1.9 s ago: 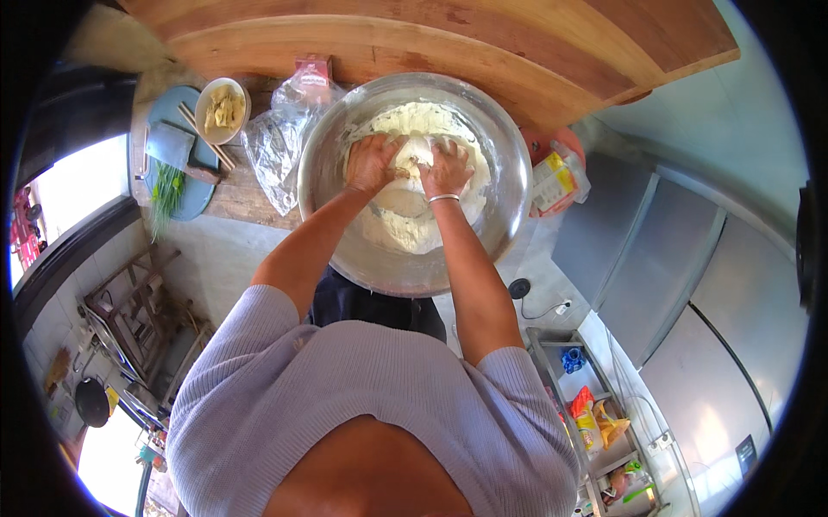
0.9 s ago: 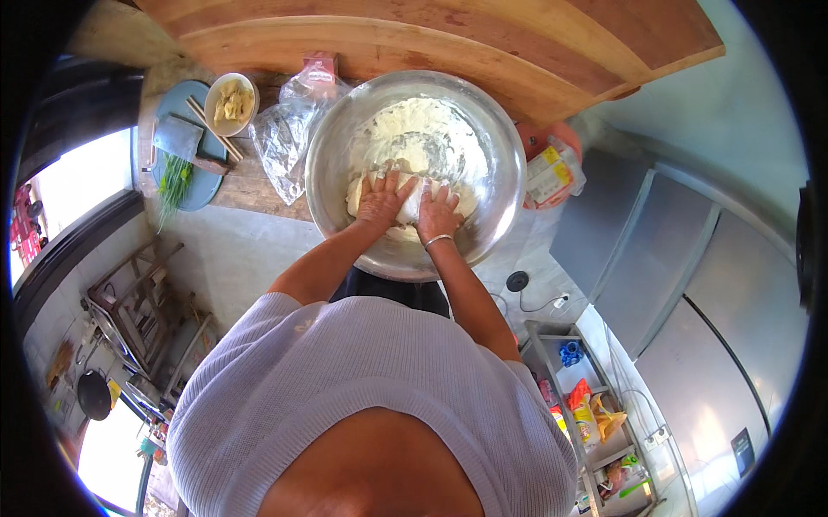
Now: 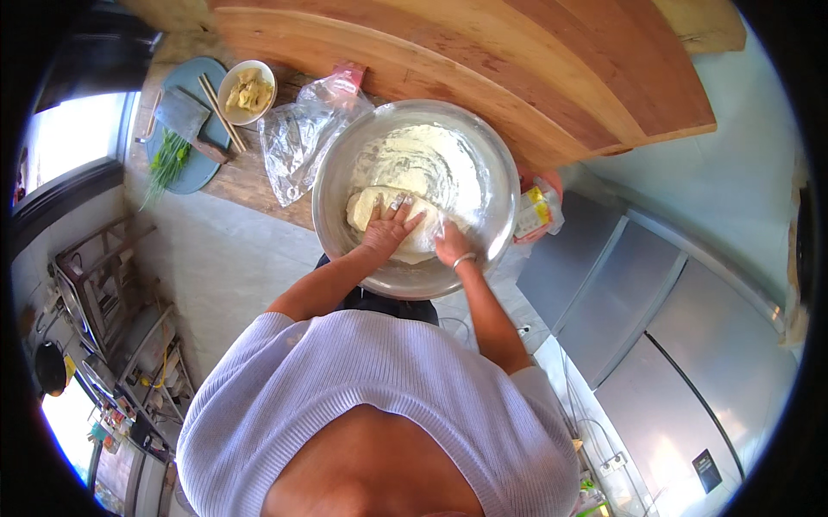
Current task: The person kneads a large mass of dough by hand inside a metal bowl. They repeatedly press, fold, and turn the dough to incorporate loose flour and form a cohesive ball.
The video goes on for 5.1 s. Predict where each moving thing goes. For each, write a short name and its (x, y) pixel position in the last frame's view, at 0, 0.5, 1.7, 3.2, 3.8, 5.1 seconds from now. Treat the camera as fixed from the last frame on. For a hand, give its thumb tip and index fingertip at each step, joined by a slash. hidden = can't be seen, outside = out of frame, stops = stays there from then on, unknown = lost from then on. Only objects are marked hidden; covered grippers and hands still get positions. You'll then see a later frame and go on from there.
large lump of pale dough: (399, 217) (428, 179) (403, 178) (415, 169) (419, 179) (415, 177)
left hand: (402, 227)/(425, 212) (417, 165)/(418, 133) (415, 166)/(397, 161) (401, 224)/(414, 193) (398, 210)/(399, 188) (415, 157)/(410, 132)
right hand: (437, 233)/(445, 217) (446, 235)/(446, 228) (381, 237)/(385, 219) (424, 229)/(431, 213) (391, 247)/(392, 243) (428, 159)/(446, 160)

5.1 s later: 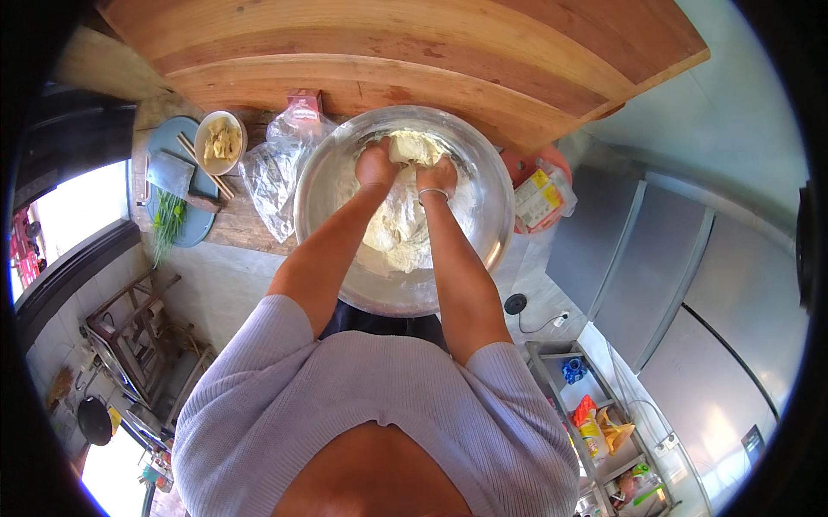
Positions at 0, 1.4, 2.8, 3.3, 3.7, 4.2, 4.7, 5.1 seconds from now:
large lump of pale dough: (405, 187) (393, 210) (394, 219) (400, 188) (399, 241) (398, 217) (396, 240) (397, 244)
left hand: (401, 167)/(390, 143) (379, 223)/(387, 168) (381, 227)/(393, 196) (388, 196)/(392, 161) (381, 256)/(381, 247) (387, 235)/(385, 227) (398, 255)/(401, 221) (397, 260)/(403, 228)
right hand: (415, 166)/(435, 163) (401, 237)/(413, 203) (408, 214)/(409, 194) (405, 199)/(417, 164) (408, 262)/(410, 250) (411, 235)/(411, 228) (416, 202)/(433, 197) (416, 195)/(418, 189)

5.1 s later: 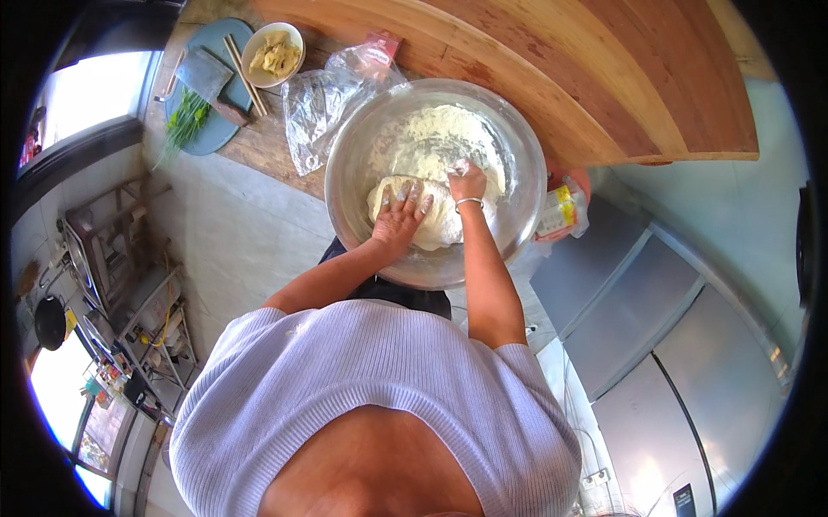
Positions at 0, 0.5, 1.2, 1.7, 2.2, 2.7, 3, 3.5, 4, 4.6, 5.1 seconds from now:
large lump of pale dough: (417, 211) (412, 209) (449, 154) (433, 155) (426, 154) (429, 154) (430, 149) (420, 164) (439, 175) (422, 189) (433, 168)
left hand: (411, 226)/(428, 197) (417, 221)/(436, 204) (426, 169)/(420, 132) (415, 196)/(398, 170) (403, 194)/(385, 176) (395, 202)/(382, 187) (391, 200)/(379, 183) (420, 138)/(405, 118) (429, 157)/(430, 153) (404, 186)/(431, 160) (426, 152)/(439, 129)
right hand: (447, 169)/(451, 165) (444, 161)/(444, 153) (443, 185)/(449, 185) (427, 175)/(435, 168) (425, 163)/(429, 158) (410, 185)/(417, 183) (410, 188)/(419, 182) (417, 134)/(428, 134) (469, 153)/(474, 155) (421, 200)/(437, 174) (447, 163)/(456, 148)

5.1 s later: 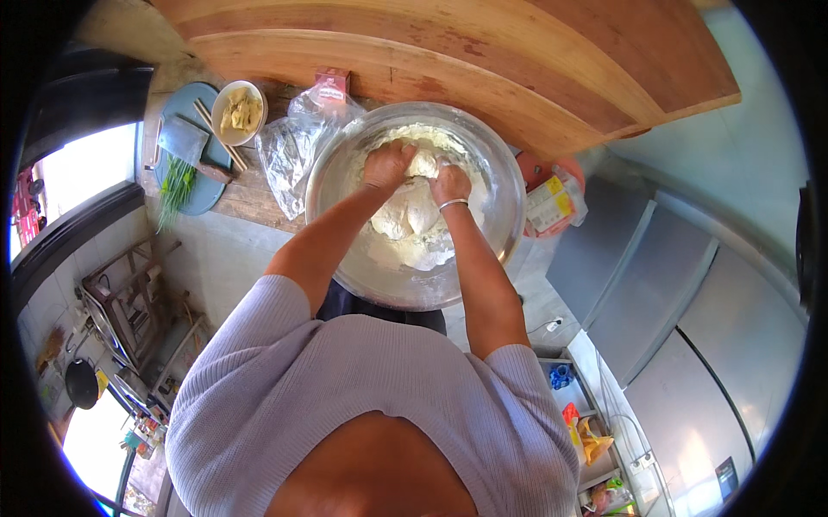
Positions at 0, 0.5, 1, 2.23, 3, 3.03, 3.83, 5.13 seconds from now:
large lump of pale dough: (414, 191) (400, 219) (409, 220) (408, 200) (401, 206) (402, 206) (397, 228) (402, 247)
left hand: (404, 177)/(411, 152) (390, 244)/(396, 213) (392, 229)/(396, 198) (399, 172)/(403, 149) (388, 198)/(397, 174) (390, 192)/(397, 169) (384, 239)/(397, 210) (391, 252)/(402, 233)
right hand: (427, 183)/(434, 166) (402, 221)/(399, 210) (442, 231)/(448, 208) (421, 175)/(427, 158) (410, 207)/(416, 176) (411, 204)/(417, 174) (411, 231)/(413, 209) (400, 169)/(386, 155)

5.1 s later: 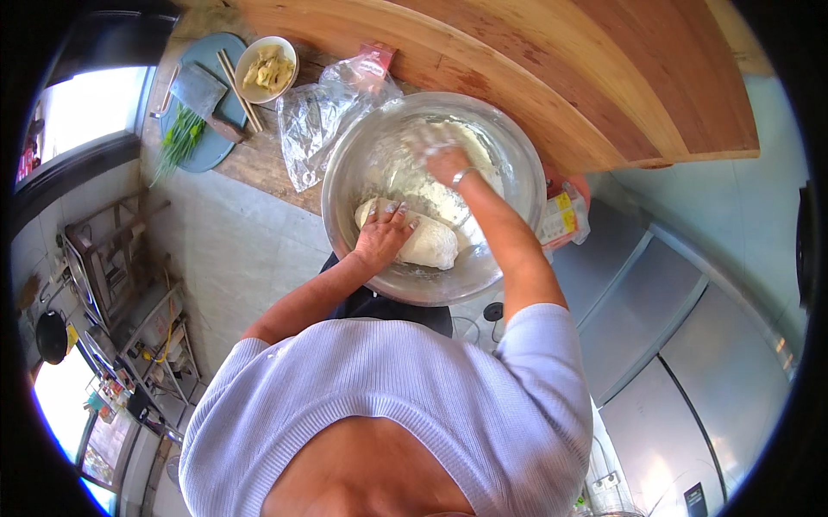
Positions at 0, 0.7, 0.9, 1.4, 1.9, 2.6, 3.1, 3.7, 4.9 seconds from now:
large lump of pale dough: (411, 235) (443, 188) (441, 184) (441, 172) (440, 173) (445, 171) (443, 174) (437, 199) (428, 225)
left hand: (400, 238)/(414, 220) (426, 187)/(431, 148) (410, 193)/(425, 153) (424, 167)/(421, 131) (424, 165)/(419, 131) (426, 163)/(420, 129) (426, 164)/(418, 131) (425, 217)/(405, 210) (404, 251)/(416, 222)
right hand: (423, 155)/(411, 140) (443, 233)/(448, 230) (450, 197)/(450, 197) (402, 238)/(433, 218) (428, 240)/(427, 230) (460, 225)/(461, 220) (380, 234)/(381, 230) (453, 211)/(456, 206) (432, 237)/(448, 207)

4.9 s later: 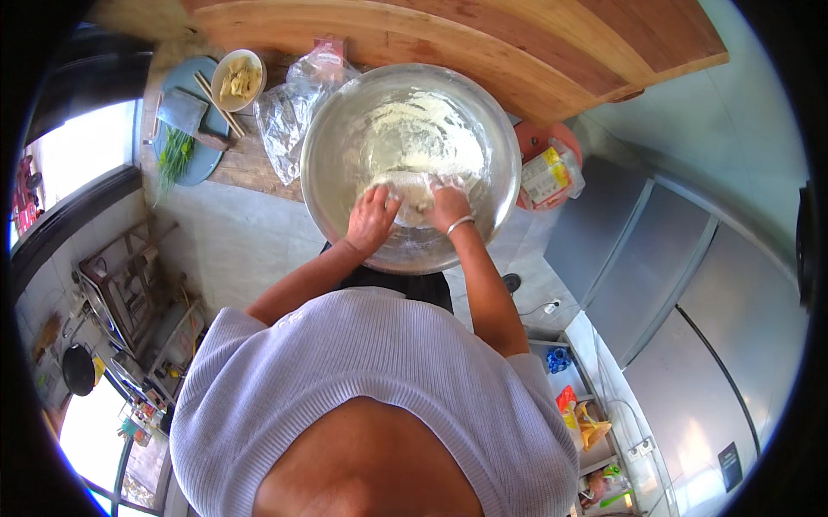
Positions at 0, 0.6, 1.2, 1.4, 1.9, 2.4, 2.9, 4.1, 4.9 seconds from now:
large lump of pale dough: (413, 198) (409, 170) (402, 192) (401, 174) (400, 168) (400, 178) (402, 166) (392, 152) (425, 144)
left hand: (393, 226)/(399, 195) (401, 159)/(401, 136) (385, 203)/(398, 174) (385, 171)/(393, 147) (383, 185)/(394, 144) (381, 178)/(392, 159) (383, 176)/(393, 143) (378, 180)/(372, 175) (416, 147)/(404, 124)
right hand: (419, 208)/(432, 178) (425, 164)/(434, 143) (417, 200)/(419, 179) (421, 175)/(418, 157) (420, 193)/(421, 169) (411, 187)/(413, 166) (413, 188)/(424, 163) (423, 177)/(437, 148) (410, 162)/(413, 161)

